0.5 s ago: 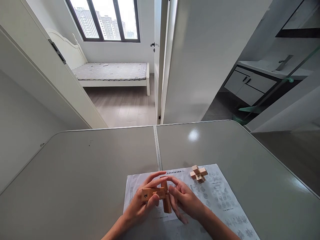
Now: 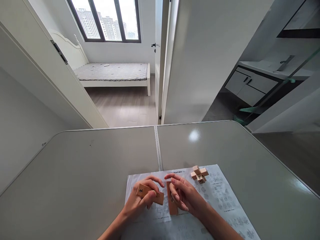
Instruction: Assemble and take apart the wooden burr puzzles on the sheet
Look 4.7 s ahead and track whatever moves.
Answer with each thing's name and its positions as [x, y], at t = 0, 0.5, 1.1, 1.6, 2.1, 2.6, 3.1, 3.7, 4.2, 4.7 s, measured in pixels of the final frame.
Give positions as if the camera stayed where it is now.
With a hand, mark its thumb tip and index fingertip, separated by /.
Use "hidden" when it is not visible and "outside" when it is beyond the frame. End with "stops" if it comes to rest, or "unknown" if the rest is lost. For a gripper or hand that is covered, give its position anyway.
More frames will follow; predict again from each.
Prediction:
numbered wooden cross puzzle: [150, 195] [151, 196] [150, 195] [153, 190] [156, 190] [157, 191] [157, 190] [161, 192] [162, 194] [163, 195]
flat wooden puzzle slat: [172, 199] [172, 200] [172, 202] [172, 208] stops
left hand: [155, 191]/[158, 198] [158, 190]/[157, 197] [158, 189]/[156, 190] [155, 183]/[161, 187] [152, 185]/[165, 174] [155, 184]/[164, 181] [154, 181]/[163, 178] [158, 183]/[163, 180] [159, 184]/[161, 184] [160, 186]/[161, 186]
right hand: [172, 179]/[165, 179] [171, 179]/[168, 184] [169, 183]/[166, 188] [162, 197]/[162, 185] [166, 190]/[163, 189] [166, 189]/[167, 197] [167, 189]/[167, 194] [167, 189]/[162, 182] [167, 188]/[162, 187] [168, 189]/[162, 189]

